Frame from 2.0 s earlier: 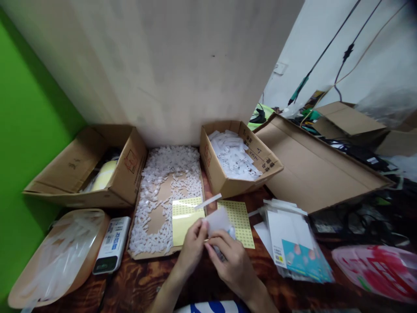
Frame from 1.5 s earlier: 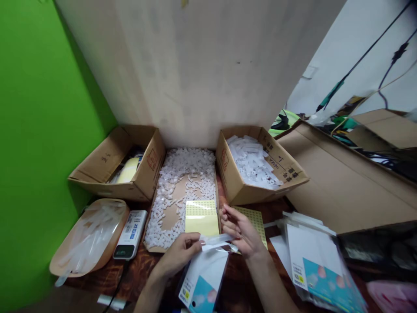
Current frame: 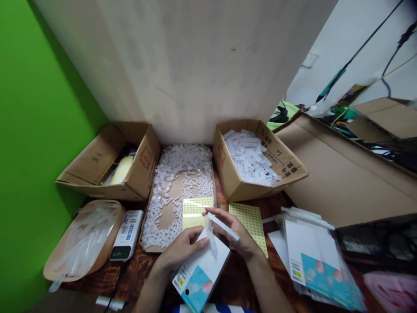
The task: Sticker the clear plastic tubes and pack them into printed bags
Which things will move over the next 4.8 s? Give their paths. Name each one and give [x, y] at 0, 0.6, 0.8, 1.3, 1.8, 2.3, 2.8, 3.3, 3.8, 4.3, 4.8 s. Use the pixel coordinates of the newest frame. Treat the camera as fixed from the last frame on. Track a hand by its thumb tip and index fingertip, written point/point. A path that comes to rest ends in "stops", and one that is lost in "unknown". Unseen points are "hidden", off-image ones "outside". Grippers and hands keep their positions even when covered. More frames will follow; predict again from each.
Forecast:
white and teal printed bag: [201, 271] [201, 261] [207, 247] [221, 248] [223, 252] [254, 271] [252, 267] stops
half-used yellow sticker sheet: [197, 215] [197, 215] [197, 215] [198, 220] [210, 225] [230, 235] stops
pile of small white plastic caps: [181, 182] [181, 182] [181, 182] [181, 182] [181, 182] [184, 189] [184, 189] [187, 188] stops
clear plastic tube: [212, 243] [197, 258] hidden hidden hidden hidden hidden hidden hidden hidden hidden
white adhesive liner strip: [223, 226] [218, 215] [216, 209] [223, 206] [227, 210] [246, 222] [243, 217] [242, 217] stops
left hand: [211, 241]/[215, 241] [209, 231]/[210, 232] [201, 220]/[205, 221] [185, 218]/[187, 211] [197, 235]/[202, 228] [171, 223]/[157, 211] [194, 206]/[182, 195] [170, 220]/[163, 209] [199, 210]/[195, 197] [176, 190]/[165, 181] [170, 191]/[165, 179]
right hand: [213, 225]/[208, 212] [238, 219]/[215, 237] [220, 225]/[217, 225] [227, 220]/[227, 217] [232, 224]/[234, 223] [254, 237]/[254, 234] [251, 231]/[251, 230] [249, 231]/[250, 230] stops

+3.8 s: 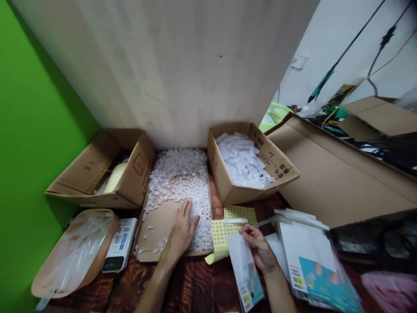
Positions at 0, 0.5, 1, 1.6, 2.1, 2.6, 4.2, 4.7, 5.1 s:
white and teal printed bag: [245, 270] [244, 270] [245, 270] [245, 270] [243, 269] [245, 271] [245, 271] [243, 269] [242, 257]
peach plastic tray of tubes: [76, 252] [76, 252] [76, 252] [76, 252] [76, 252] [76, 252] [111, 254] [152, 222] [155, 220]
white adhesive liner strip: [235, 221] [233, 221] [233, 221] [233, 220] [231, 221] [232, 221] [233, 221] [232, 221] [242, 215]
left hand: [193, 215]/[190, 202] [170, 196]/[159, 187] [163, 197]/[158, 185] [180, 208]/[174, 198] [162, 230]/[154, 220] [194, 225]/[187, 210] [132, 262]/[130, 265] [174, 223]/[177, 226] [148, 239]/[148, 237]

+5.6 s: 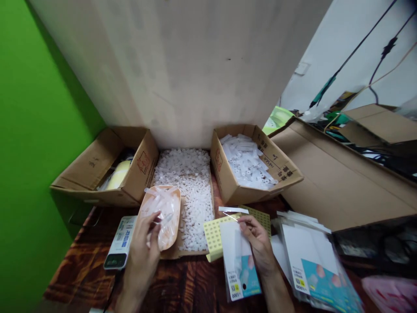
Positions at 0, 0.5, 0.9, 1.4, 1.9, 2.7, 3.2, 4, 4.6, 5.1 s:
white and teal printed bag: [240, 260] [242, 253] [239, 242] [222, 247] [224, 243] [211, 265] [205, 268] [212, 264] [205, 285] [210, 268]
half-used yellow sticker sheet: [216, 237] [223, 235] [202, 223] [208, 216] stops
clear plastic tube: hidden hidden [198, 250] [190, 239] [248, 223] [232, 229] [205, 268] hidden hidden hidden
white adhesive liner strip: [233, 210] [248, 211] [251, 217] [217, 205] [219, 205] [227, 223] [226, 231] [212, 227] hidden hidden
left hand: [158, 227]/[160, 216] [217, 235]/[228, 233] [209, 253]/[202, 243] [190, 240]/[192, 231] [221, 233]/[213, 233] [214, 257]/[208, 235] [208, 253]/[208, 236] [210, 238]/[219, 232] [211, 239]/[216, 239] unknown
right hand: [240, 224]/[239, 223] [250, 226]/[249, 225] [254, 232]/[254, 230] [210, 230]/[209, 218] [244, 227]/[245, 222] [238, 229]/[240, 219] [241, 244]/[212, 242] [214, 228]/[206, 231] [204, 242]/[200, 252] [215, 234]/[205, 229]

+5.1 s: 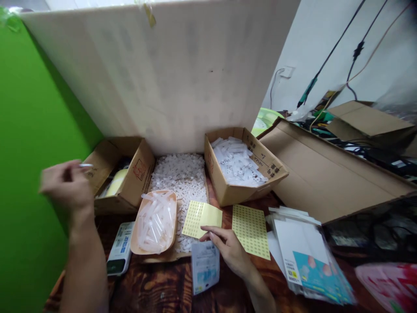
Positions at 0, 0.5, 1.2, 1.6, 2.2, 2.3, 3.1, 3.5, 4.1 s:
white and teal printed bag: [205, 265] [203, 237] [206, 225] [205, 227] [208, 251] [208, 249] [205, 245] stops
right hand: [208, 232]/[200, 229] [218, 217]/[211, 212] [217, 222]/[215, 225] [219, 239]/[219, 243] [224, 275]/[226, 278] [222, 276]/[226, 279] [221, 263]/[224, 273] [218, 252]/[219, 262] [222, 252]/[223, 255]

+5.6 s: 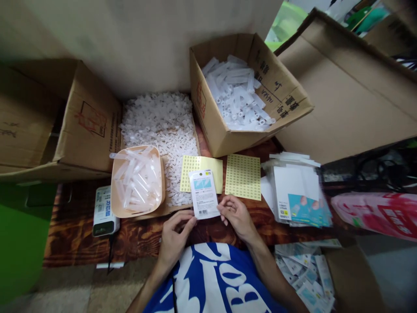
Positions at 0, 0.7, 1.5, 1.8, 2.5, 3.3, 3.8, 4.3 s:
white and teal printed bag: [205, 195] [201, 195] [201, 194] [200, 193] [202, 200] [213, 208] hidden hidden
half-used yellow sticker sheet: [202, 170] [202, 170] [202, 170] [202, 170] [202, 170] [202, 170] [203, 177] [208, 178]
left hand: [195, 218]/[197, 221] [196, 215]/[196, 220] [194, 213]/[196, 221] [195, 209]/[197, 220] [200, 215]/[199, 215] [211, 223]/[208, 230] [187, 188]/[192, 184] unknown
right hand: [217, 205]/[222, 207] [218, 211]/[219, 209] [216, 202]/[219, 211] [215, 199]/[219, 213] [219, 202]/[223, 215] [237, 204]/[223, 203] unknown

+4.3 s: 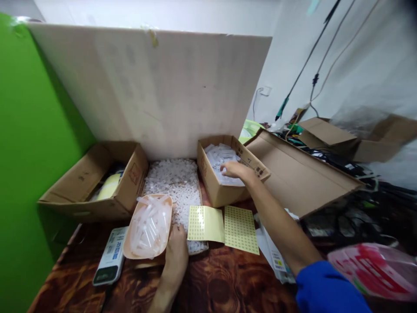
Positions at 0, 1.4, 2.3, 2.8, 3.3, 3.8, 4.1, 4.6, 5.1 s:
clear plastic tube: [223, 170] [211, 222] [218, 223] [218, 211] [219, 223] [217, 234] [215, 238] [300, 227] [319, 243]
small white nozzle tip: hidden [199, 222] [208, 220] [208, 206] hidden hidden hidden hidden hidden
small white plastic cap: hidden hidden hidden [195, 198] [208, 223] [205, 233] [206, 237] [285, 223] hidden
right hand: [218, 158]/[220, 162] [204, 220]/[208, 223] [213, 221]/[214, 223] [213, 211]/[214, 211] [212, 220]/[214, 222] [215, 231]/[217, 235] [212, 232]/[215, 239] [284, 223]/[293, 222] [304, 235]/[305, 235]

